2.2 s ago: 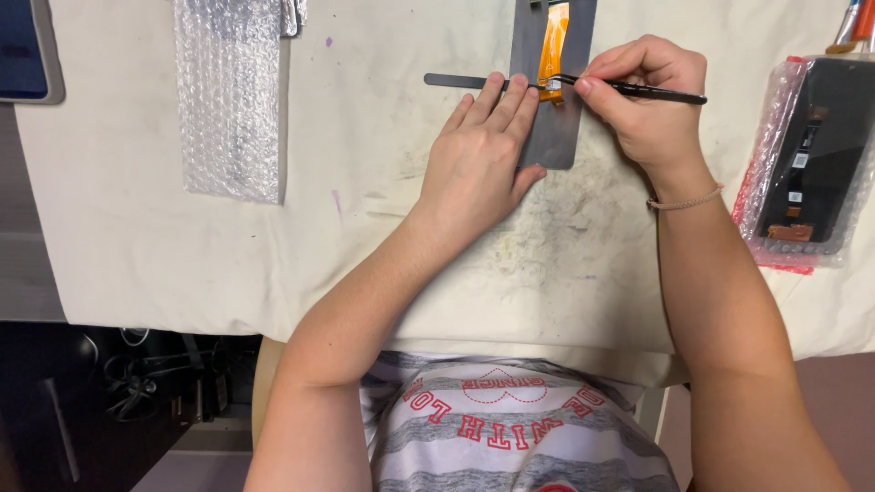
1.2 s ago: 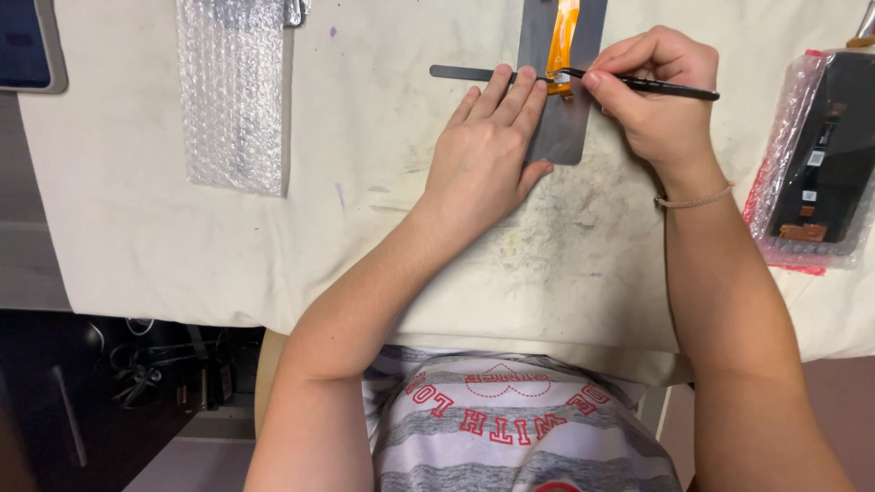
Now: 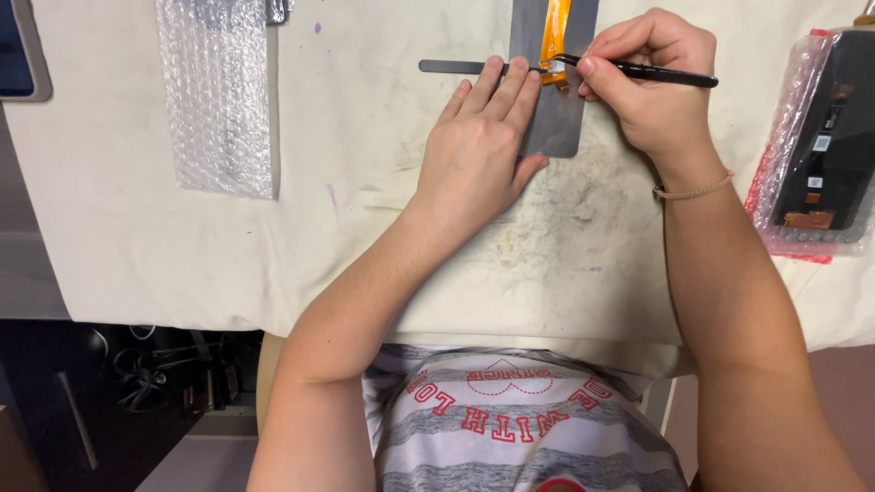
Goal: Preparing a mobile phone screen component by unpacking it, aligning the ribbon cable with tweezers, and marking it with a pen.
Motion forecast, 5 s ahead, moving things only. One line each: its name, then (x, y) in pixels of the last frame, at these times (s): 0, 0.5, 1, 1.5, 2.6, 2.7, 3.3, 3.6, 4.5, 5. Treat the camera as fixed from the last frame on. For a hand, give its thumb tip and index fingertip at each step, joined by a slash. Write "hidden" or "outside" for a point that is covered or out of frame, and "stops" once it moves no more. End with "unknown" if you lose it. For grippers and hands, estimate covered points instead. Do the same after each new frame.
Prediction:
black curved-tip tweezers: (638, 71) (637, 71) (636, 74) (642, 73) (670, 62) (624, 74) (590, 54) (586, 46) outside outside
black straight tweezers: (481, 67) (481, 67) (482, 70) (483, 68) (453, 31) (456, 11) outside outside outside outside
left hand: (543, 162)/(533, 73) (544, 162)/(533, 74) (543, 162)/(533, 74) (543, 160)/(533, 73) (462, 44)/(466, 10) (463, 21)/outside outside outside outside outside
right hand: (578, 56)/(606, 63) (579, 52)/(602, 62) (575, 58)/(604, 63) (584, 51)/(611, 60) (640, 27)/(618, 8) (593, 47)/(588, 12) (527, 95)/(546, 37) (520, 94)/(549, 21) outside outside

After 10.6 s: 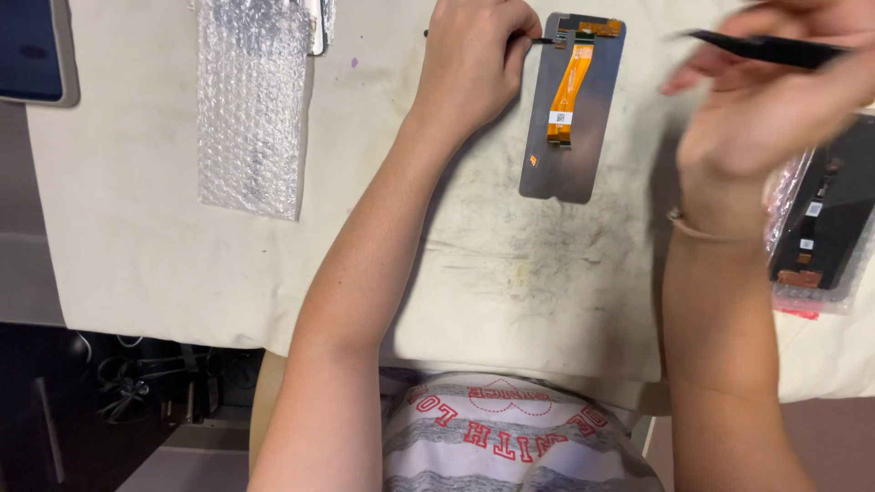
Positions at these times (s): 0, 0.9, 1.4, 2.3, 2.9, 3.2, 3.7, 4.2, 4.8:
black curved-tip tweezers: (766, 49) (634, 63) (638, 60) (639, 59) (641, 60) (645, 62) (646, 66) (640, 63) (640, 60)
right hand: (828, 32)/(745, 54) (584, 52)/(606, 53) (586, 50)/(609, 51) (589, 49)/(617, 50) stops

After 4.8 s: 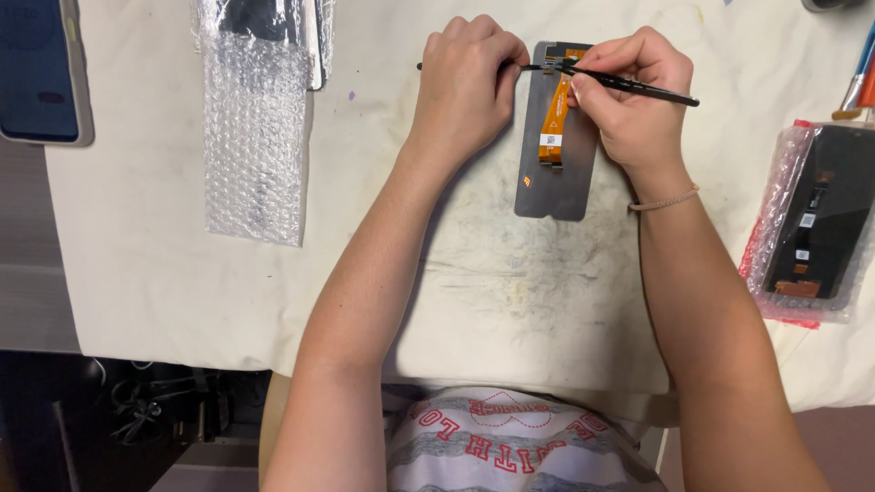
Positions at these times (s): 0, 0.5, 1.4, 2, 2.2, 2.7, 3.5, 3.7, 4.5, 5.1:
black curved-tip tweezers: (626, 83) (626, 84) (682, 64) (678, 55) (685, 61) (654, 74) (643, 72) stops
black straight tweezers: (509, 67) (508, 64) (510, 65) (448, 75) (494, 54) (499, 49) (458, 63) stops
left hand: (505, 62)/(521, 69) (506, 60)/(521, 68) (506, 63)/(521, 66) (543, 81)/(569, 47) (544, 86)/(575, 50) (559, 81)/(583, 65) (565, 93)/(553, 87) (564, 95)/(551, 89) stops
right hand: (577, 74)/(603, 75) (576, 75)/(602, 75) (632, 39)/(655, 41) (634, 33)/(647, 22) (634, 43)/(651, 38) (608, 53)/(624, 54) (594, 55)/(608, 52) stops

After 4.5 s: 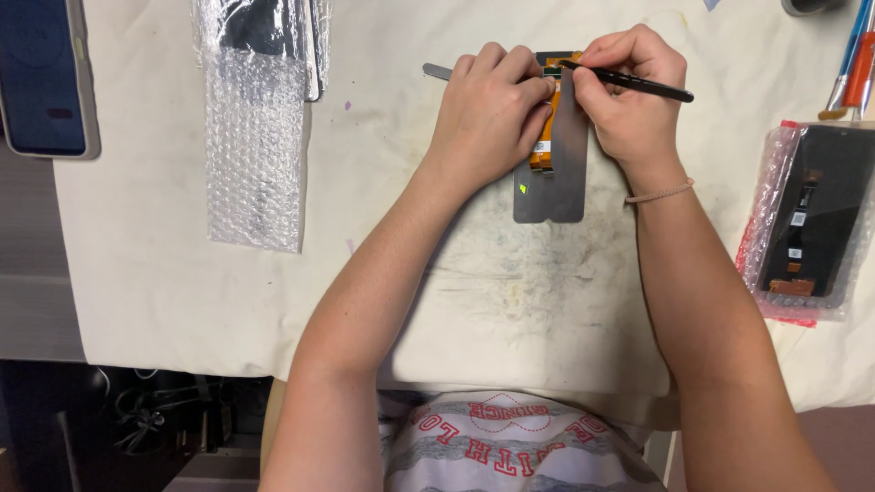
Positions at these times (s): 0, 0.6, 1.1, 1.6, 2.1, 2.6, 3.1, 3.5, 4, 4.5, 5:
black curved-tip tweezers: (629, 81) (627, 78) (630, 82) (632, 80) (642, 77) (644, 76) (644, 75) (645, 73) (646, 75) (648, 78) (654, 76)

